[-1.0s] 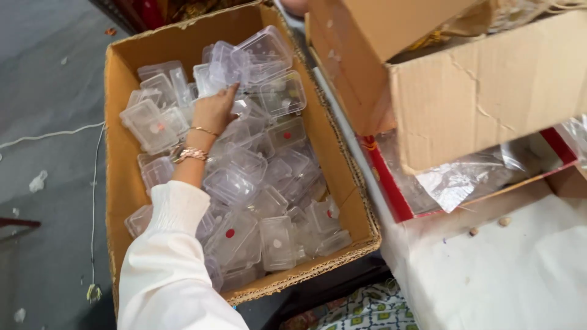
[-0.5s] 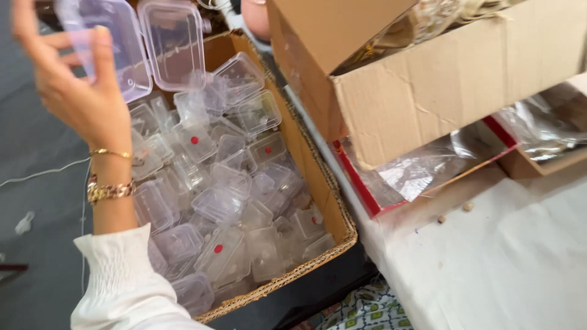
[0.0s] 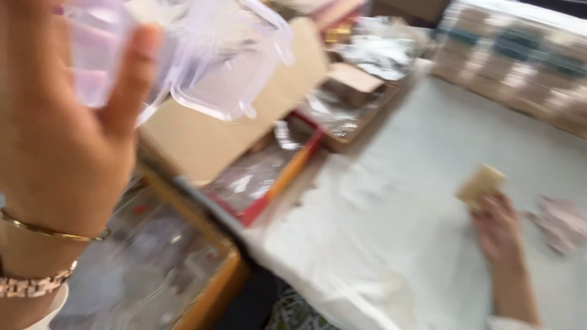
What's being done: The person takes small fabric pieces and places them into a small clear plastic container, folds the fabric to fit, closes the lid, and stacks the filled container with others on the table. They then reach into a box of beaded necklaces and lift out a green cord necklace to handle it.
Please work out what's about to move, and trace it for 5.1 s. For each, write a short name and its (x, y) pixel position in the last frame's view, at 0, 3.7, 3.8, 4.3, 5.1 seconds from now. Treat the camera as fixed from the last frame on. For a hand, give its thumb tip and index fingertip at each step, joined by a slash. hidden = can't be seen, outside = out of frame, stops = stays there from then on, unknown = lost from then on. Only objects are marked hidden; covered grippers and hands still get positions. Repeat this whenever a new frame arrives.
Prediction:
clear plastic container with hinged lid: (179, 57) (459, 202) (459, 202) (452, 195) (456, 195)
beige fabric pouch: (481, 186) (463, 195) (464, 199) (470, 202) (461, 197)
left hand: (141, 77)/(94, 40) outside outside (435, 224)/(440, 192) (437, 223)/(439, 197)
right hand: (493, 201)/(494, 191) (465, 201)/(471, 216) (464, 202)/(469, 216) (455, 205)/(462, 211) (443, 211)/(447, 201)

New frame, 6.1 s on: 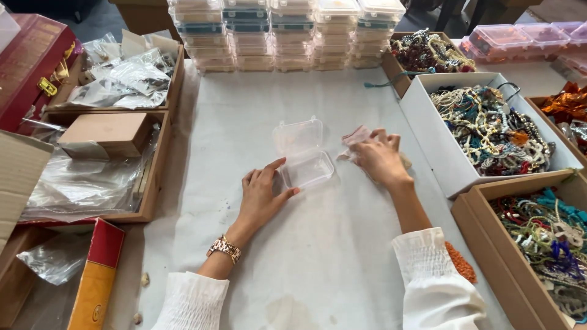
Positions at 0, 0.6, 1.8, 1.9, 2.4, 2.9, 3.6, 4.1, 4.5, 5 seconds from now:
small pink cloth: (357, 141) (313, 167) (294, 167) (291, 167) (294, 175) (301, 174) (295, 179) (300, 175) (314, 170) (316, 170)
right hand: (359, 159)/(357, 147) (321, 160)/(313, 151) (291, 197)/(297, 174) (285, 201)/(292, 179) (282, 199)/(298, 184) (290, 198)/(303, 179) (285, 202)/(301, 187) (291, 195)/(298, 190) (322, 173)/(314, 167) (300, 184)/(319, 184)

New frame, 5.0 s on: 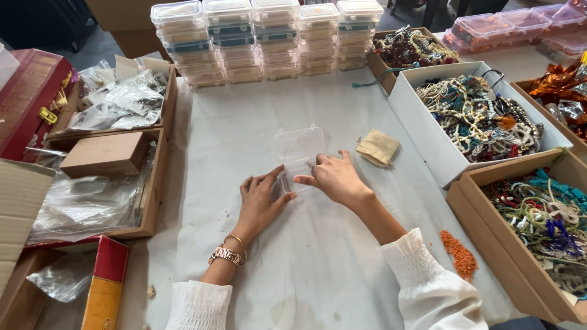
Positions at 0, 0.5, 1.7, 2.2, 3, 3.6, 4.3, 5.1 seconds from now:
right hand: (293, 185)/(313, 183) (288, 194)/(315, 184) (284, 193)/(315, 183) (278, 193)/(301, 176) (279, 198)/(308, 191) (278, 201)/(297, 186) (290, 192)/(306, 187) (278, 202)/(302, 196)

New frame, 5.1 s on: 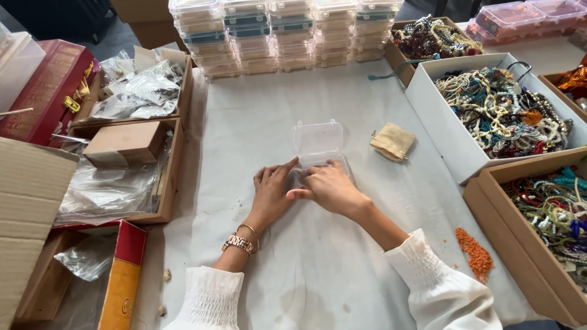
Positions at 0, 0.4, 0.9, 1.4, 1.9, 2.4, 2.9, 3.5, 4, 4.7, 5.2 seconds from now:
clear plastic container with hinged lid: (319, 153) (317, 153) (319, 150) (328, 149) (337, 149) (342, 146) (336, 142) (356, 146) (353, 140) (329, 147) (333, 147)
small pink cloth: hidden hidden hidden hidden (317, 163) hidden hidden hidden hidden (356, 111) (361, 124)
left hand: (299, 191)/(296, 159) (305, 189)/(296, 159) (306, 188)/(296, 159) (308, 189)/(297, 159) (306, 191)/(298, 161) (314, 192)/(302, 161) (314, 192)/(302, 162) (313, 193)/(305, 162) (319, 191)/(305, 161) stops
right hand: (293, 195)/(317, 190) (301, 187)/(328, 179) (301, 185)/(331, 179) (303, 184)/(332, 176) (298, 189)/(315, 171) (302, 180)/(324, 183) (295, 183)/(314, 177) (292, 180)/(309, 177) (307, 173)/(337, 178) (361, 119)/(361, 114) (381, 160)/(387, 133)

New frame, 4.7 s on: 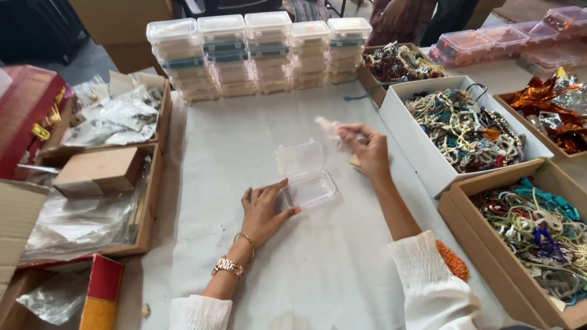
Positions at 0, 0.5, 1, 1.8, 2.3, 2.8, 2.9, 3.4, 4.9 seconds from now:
clear plastic container with hinged lid: (305, 174) (308, 174) (318, 175) (323, 190) stops
beige fabric pouch: (356, 162) (362, 158) (355, 154) (311, 183) (314, 177) (303, 167) (306, 164) (305, 179) (309, 184)
small pink cloth: (331, 130) (336, 142) stops
left hand: (300, 211)/(285, 182) (300, 211)/(285, 181) (299, 210)/(285, 180) (289, 201)/(278, 176) (305, 170)/(296, 167) (295, 160)/(289, 163) (296, 160)/(292, 159) (292, 172)/(288, 165) (294, 182)/(292, 175)
right hand: (336, 137)/(336, 132) (358, 175)/(362, 148) (365, 143)/(363, 137) (309, 177)/(305, 169) (310, 170)/(305, 162) (314, 164)/(308, 154) (315, 163)/(310, 153) (313, 173)/(309, 167) (316, 175)/(316, 168)

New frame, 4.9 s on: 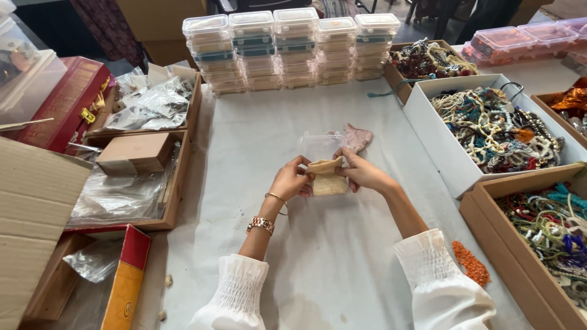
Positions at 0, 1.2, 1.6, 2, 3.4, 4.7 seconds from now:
clear plastic container with hinged lid: (325, 159) (334, 156) (334, 155) (327, 152) (335, 163) (340, 158)
beige fabric pouch: (327, 177) (318, 176) (324, 174) (325, 163) (326, 159) (324, 180)
left hand: (313, 175)/(311, 168) (311, 162)/(303, 154) (310, 168)/(306, 160) (309, 181)/(308, 177) (311, 188)/(312, 188) (313, 179)/(313, 177)
right hand: (336, 169)/(336, 163) (328, 173)/(329, 173) (331, 170)/(332, 163) (335, 155)/(336, 142) (337, 168)/(339, 160) (335, 183)/(331, 175)

